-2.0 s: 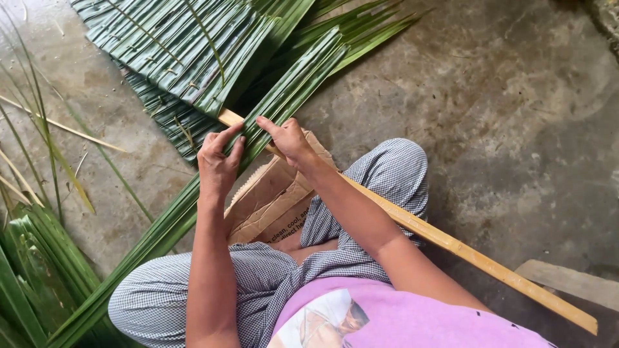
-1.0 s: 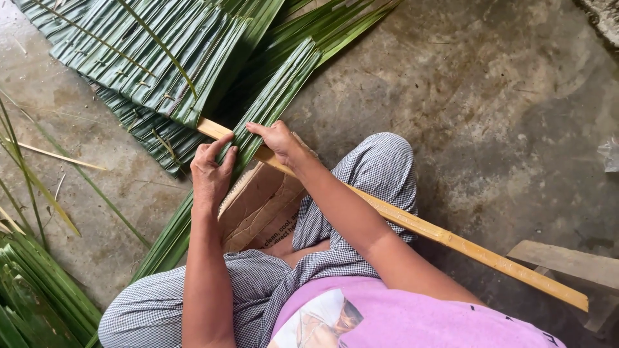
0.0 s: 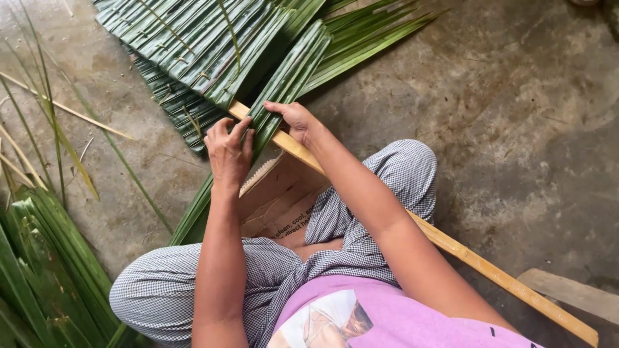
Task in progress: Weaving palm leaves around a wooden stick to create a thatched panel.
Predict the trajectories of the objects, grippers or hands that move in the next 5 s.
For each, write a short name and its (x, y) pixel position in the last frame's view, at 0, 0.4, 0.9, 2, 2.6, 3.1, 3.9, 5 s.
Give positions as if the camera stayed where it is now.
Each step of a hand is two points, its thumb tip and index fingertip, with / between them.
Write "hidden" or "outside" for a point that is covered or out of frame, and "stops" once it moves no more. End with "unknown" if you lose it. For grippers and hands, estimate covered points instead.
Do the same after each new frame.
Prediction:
long green palm leaf: (262, 125) (259, 121) (255, 117) (253, 112) (252, 111) (252, 112) (253, 111) (255, 116)
left hand: (253, 131)/(251, 120) (266, 135)/(243, 116) (261, 133)/(237, 112) (260, 132)/(235, 110) (261, 133)/(235, 110) (262, 133)/(235, 110) (262, 133)/(236, 109) (243, 126)/(240, 110)
right hand: (262, 101)/(266, 108) (265, 92)/(268, 94) (260, 88)/(266, 93) (257, 82)/(262, 87) (257, 82)/(262, 90) (256, 79)/(261, 89) (258, 77)/(261, 87) (249, 93)/(264, 100)

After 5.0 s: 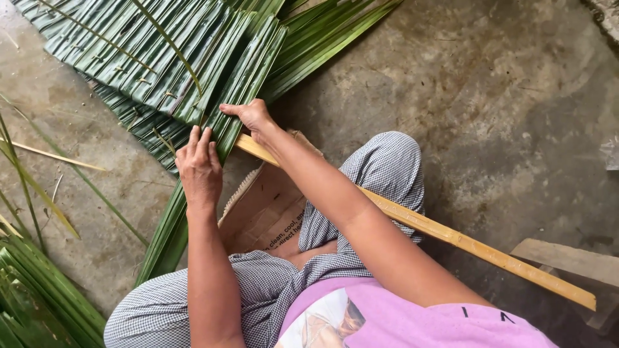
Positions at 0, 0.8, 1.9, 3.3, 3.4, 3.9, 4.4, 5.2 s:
long green palm leaf: (224, 131) (222, 132) (221, 131) (218, 131) (216, 131) (224, 125) (231, 107) (241, 95)
left hand: (213, 143)/(207, 128) (207, 143)/(206, 137) (208, 147)/(204, 144) (206, 157)/(207, 157) (205, 155)/(205, 158) (212, 126)/(210, 148) (218, 123)/(220, 139) (212, 123)/(214, 128)
right hand: (215, 108)/(232, 113) (213, 108)/(231, 115) (216, 106)/(235, 113) (204, 107)/(226, 113) (206, 108)/(226, 113) (217, 109)/(231, 111) (214, 116)/(229, 116) (222, 115)/(252, 139)

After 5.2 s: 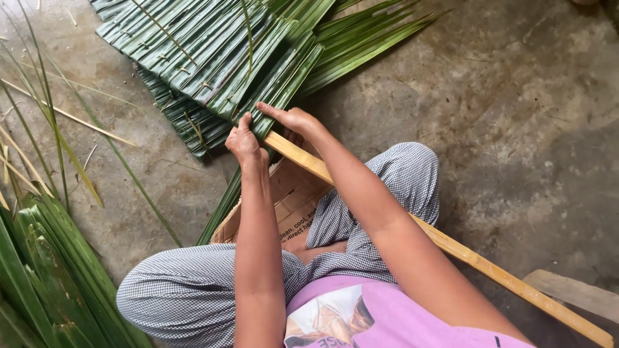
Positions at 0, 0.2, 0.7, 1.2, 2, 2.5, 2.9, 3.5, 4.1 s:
wooden stick with woven palm panel: (280, 144) (282, 144) (281, 148) (284, 152) stops
long green palm leaf: (278, 91) (280, 89) (283, 88) (289, 85) (297, 84) stops
left hand: (246, 113)/(247, 119) (247, 113)/(247, 118) (248, 114)/(247, 120) (251, 120)/(250, 128) stops
right hand: (259, 107)/(282, 134) (264, 98)/(266, 130) (253, 114)/(270, 122) (278, 80)/(289, 90) (281, 91)/(296, 90) (284, 87)/(296, 95) (284, 88)/(295, 94) (283, 83)/(291, 93) (271, 87)/(286, 91)

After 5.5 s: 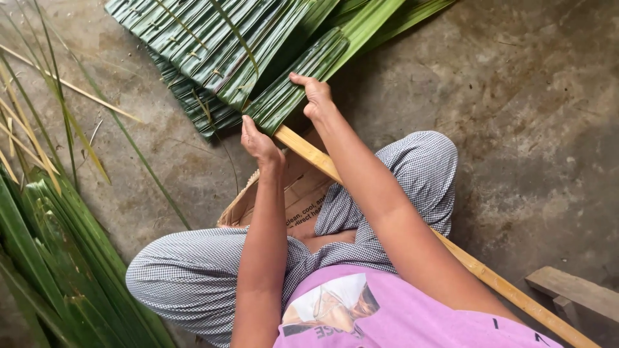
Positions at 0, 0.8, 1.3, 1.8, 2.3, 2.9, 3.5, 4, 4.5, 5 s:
wooden stick with woven palm panel: (290, 139) (287, 143) (286, 135) (282, 135) (279, 132) stops
long green palm leaf: (306, 70) (310, 79) (309, 76) (305, 73) (303, 68) (295, 58) (297, 55) stops
left hand: (246, 110)/(253, 107) (238, 107)/(253, 104) (237, 132)/(259, 120) (256, 137)/(278, 122) (252, 136)/(288, 127) (252, 133)/(289, 131) (251, 131)/(288, 130) (236, 117)/(252, 113) (237, 96)/(246, 100) (240, 91)/(243, 95)
right hand: (284, 73)/(301, 76) (288, 77)/(305, 84) (285, 66)/(305, 80) (297, 71)/(295, 85) (292, 69)/(295, 78) (289, 64)/(292, 68) (286, 60)/(287, 65) (282, 56)/(284, 62) (275, 53)/(280, 63) (275, 58)/(278, 59)

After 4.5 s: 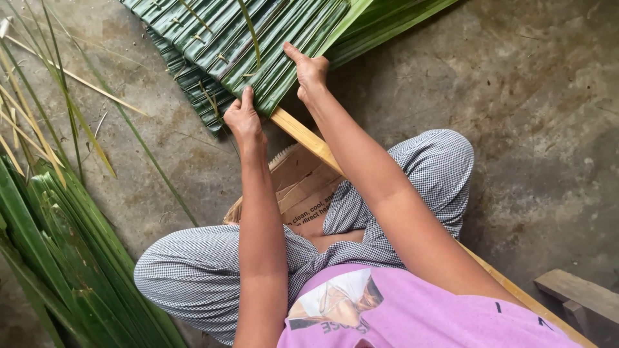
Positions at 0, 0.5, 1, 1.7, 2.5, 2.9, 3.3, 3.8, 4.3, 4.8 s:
wooden stick with woven palm panel: (287, 123) (287, 125) (285, 125) (282, 124) (285, 123) (286, 125) (284, 129) (287, 132) (288, 136) (288, 140)
long green palm leaf: (302, 42) (304, 46) (303, 47) (298, 48) (303, 47) (304, 49) (303, 52) (306, 54) (308, 57) (307, 60)
thin green stitching strip: (193, 14) (193, 14) (193, 14) (193, 14) (193, 14) (193, 14) (193, 14) outside outside outside
left hand: (246, 89)/(255, 94) (249, 83)/(252, 88) (247, 82)/(247, 88) (238, 83)/(232, 90) (235, 100)/(236, 99) (226, 100)/(225, 97) (218, 59)/(206, 51) (224, 49)/(219, 45) (215, 47)/(210, 43) (215, 44)/(209, 45)
right hand: (286, 46)/(290, 56) (286, 51)/(288, 52) (277, 51)/(287, 65) (255, 76)/(271, 81) (256, 77)/(272, 82) (258, 77)/(274, 83) (262, 83)/(278, 87) (261, 82)/(276, 88) (266, 87)/(280, 94) (267, 91)/(281, 97)

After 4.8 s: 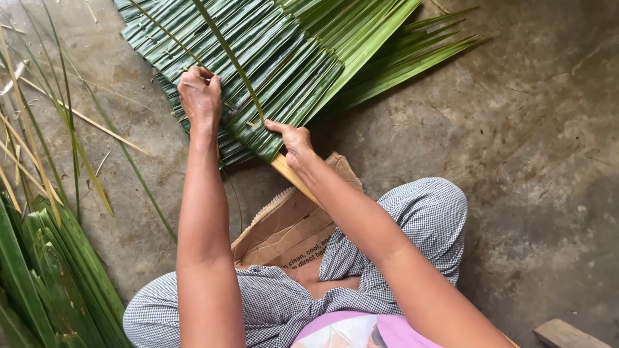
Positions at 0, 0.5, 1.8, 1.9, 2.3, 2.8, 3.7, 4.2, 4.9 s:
thin green stitching strip: (166, 32) (164, 33) (127, 78) (112, 86) (77, 103) (102, 102) (111, 110) (123, 116) (98, 101)
left hand: (218, 79)/(212, 79) (218, 78)/(217, 79) (238, 132)/(237, 134) (240, 137)/(240, 139) (240, 138)/(242, 138) (241, 134)/(241, 134) (237, 128)/(239, 128) stops

